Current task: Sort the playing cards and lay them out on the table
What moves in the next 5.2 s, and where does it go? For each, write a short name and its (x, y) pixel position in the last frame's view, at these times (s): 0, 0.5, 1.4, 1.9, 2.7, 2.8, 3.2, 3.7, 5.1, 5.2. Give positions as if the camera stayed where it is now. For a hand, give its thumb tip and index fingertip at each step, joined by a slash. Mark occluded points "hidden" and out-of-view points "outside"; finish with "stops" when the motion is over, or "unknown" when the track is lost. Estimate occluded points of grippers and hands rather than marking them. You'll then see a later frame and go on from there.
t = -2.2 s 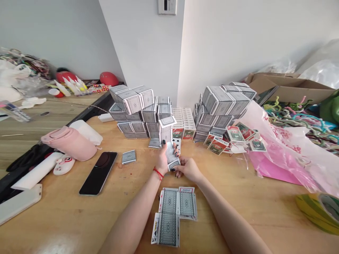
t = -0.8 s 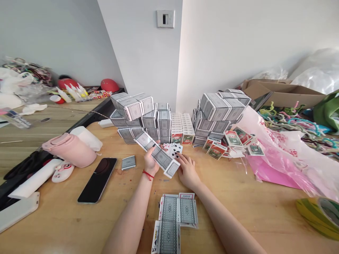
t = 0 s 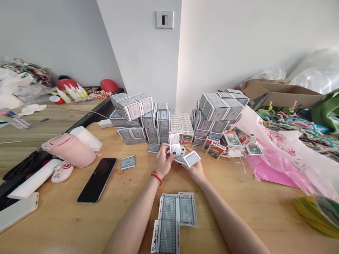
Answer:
long strip of joined playing cards: (181, 155) (193, 154) (192, 154) (195, 154) (189, 155) (189, 155) (189, 158) (192, 160) (186, 166) (185, 167)
wide panel of joined playing cards: (174, 219) (174, 219) (174, 219) (183, 181) (183, 123) (183, 124) stops
left hand: (176, 155)/(172, 149) (181, 165)/(186, 160) (186, 189)/(191, 182) (180, 159)/(175, 164) (180, 131)/(179, 135) (181, 133)/(181, 140) (157, 152)/(158, 151) (172, 158)/(173, 151) (165, 152)/(165, 150) (164, 151)/(164, 149)
right hand: (180, 163)/(185, 149) (196, 153)/(197, 149) (195, 154)/(196, 149) (194, 154)/(194, 151) (193, 155)/(192, 150) (192, 155)/(192, 149) (198, 154)/(195, 152) (201, 154)/(208, 150) (198, 152)/(202, 152) (198, 153)/(206, 152)

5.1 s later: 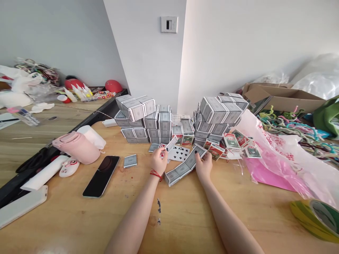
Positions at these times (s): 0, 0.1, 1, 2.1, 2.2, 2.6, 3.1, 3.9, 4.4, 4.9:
long strip of joined playing cards: (185, 167) (185, 167) (189, 163) (203, 145) (203, 145) (193, 143) (183, 142) (177, 144) stops
ten of spades card: (171, 144) (170, 146) (168, 150) (172, 152) (180, 160) (186, 172) stops
left hand: (166, 152)/(166, 150) (165, 151)/(165, 149) (171, 154)/(173, 151) (166, 154)/(166, 154) (171, 159)/(173, 160) (181, 163)/(181, 152) (181, 161)/(178, 155) (171, 156)/(171, 150) (175, 159)/(177, 157) (188, 177)/(184, 164)
right hand: (198, 153)/(201, 153) (198, 154)/(206, 153) (199, 156)/(209, 153) (210, 151)/(208, 151) (210, 151)/(208, 151) (203, 150)/(203, 149) (193, 148)/(194, 144) (198, 151)/(199, 149) (194, 154)/(192, 158) (186, 158)/(190, 150)

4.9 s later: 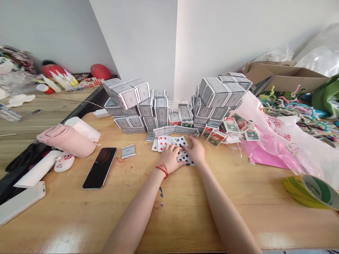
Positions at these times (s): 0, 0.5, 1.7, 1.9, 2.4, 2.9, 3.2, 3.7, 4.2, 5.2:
eight of spades card: (182, 143) (183, 145) (189, 142) (187, 141) (183, 145) stops
black spade playing card: hidden (176, 149) (177, 139) (176, 142) (176, 145) (176, 147) hidden hidden hidden hidden
left hand: (188, 163)/(183, 151) (182, 154)/(177, 150) (176, 143)/(171, 142) (179, 146)/(177, 146) (178, 144)/(177, 137) (178, 144)/(177, 143) (180, 146)/(175, 151) (177, 145)/(172, 154) stops
right hand: (184, 145)/(189, 137) (185, 149)/(188, 151) (192, 142)/(192, 140) (190, 143)/(188, 142) (186, 145)/(188, 145) (186, 146)/(186, 145) (186, 148)/(187, 146) (186, 146)/(186, 145) stops

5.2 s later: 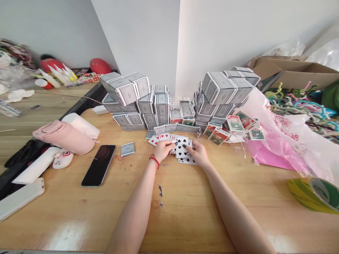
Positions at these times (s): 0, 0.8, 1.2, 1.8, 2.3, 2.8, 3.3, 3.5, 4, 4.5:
black spade playing card: hidden (176, 146) (176, 146) hidden hidden hidden hidden hidden hidden (187, 145)
left hand: (176, 144)/(171, 153) (176, 146)/(178, 146) (177, 149)/(180, 147) (183, 149)/(182, 146) (183, 148)/(179, 151) (182, 146)/(177, 151) (178, 143)/(178, 151) (178, 142)/(177, 153) (177, 141)/(175, 150) (176, 140)/(176, 147)

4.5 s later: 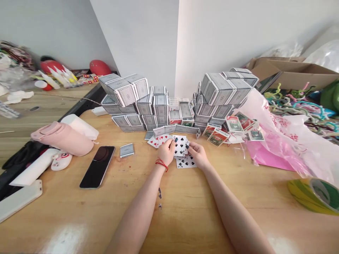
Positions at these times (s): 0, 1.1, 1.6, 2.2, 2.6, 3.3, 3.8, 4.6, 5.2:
eight of spades card: (180, 145) (189, 143) (187, 143) (189, 143) (181, 141) (181, 141) (182, 143) (177, 147) (180, 144)
left hand: (175, 141)/(175, 148) (185, 150)/(189, 142) (181, 149)/(182, 148) (185, 151)/(186, 148) (177, 145)/(176, 150) (179, 145)/(176, 150) (180, 146)/(179, 152) (185, 146)/(186, 144) (176, 143)/(174, 134)
right hand: (187, 146)/(183, 146) (189, 145)/(187, 143) (191, 144)/(188, 145) (194, 142)/(191, 144) (188, 145)/(185, 145) (190, 144)/(186, 146) (188, 145)/(183, 148) (181, 151)/(181, 156) (185, 148)/(184, 137)

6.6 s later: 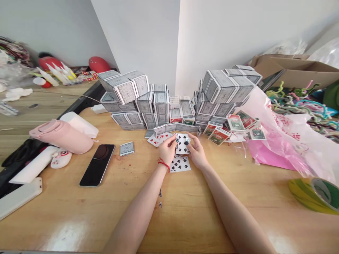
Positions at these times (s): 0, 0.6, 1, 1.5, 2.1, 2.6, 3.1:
eight of spades card: (182, 143) (182, 144) (181, 145) (183, 146) (184, 148) (185, 148) (182, 151)
left hand: (177, 141)/(178, 135) (177, 142)/(177, 136) (177, 142)/(176, 138) (178, 143)/(177, 138) (178, 143)/(179, 141) (179, 143)/(181, 141) (178, 145)/(183, 143)
right hand: (187, 144)/(188, 135) (186, 145)/(188, 137) (186, 145)/(188, 137) (188, 143)/(188, 142) stops

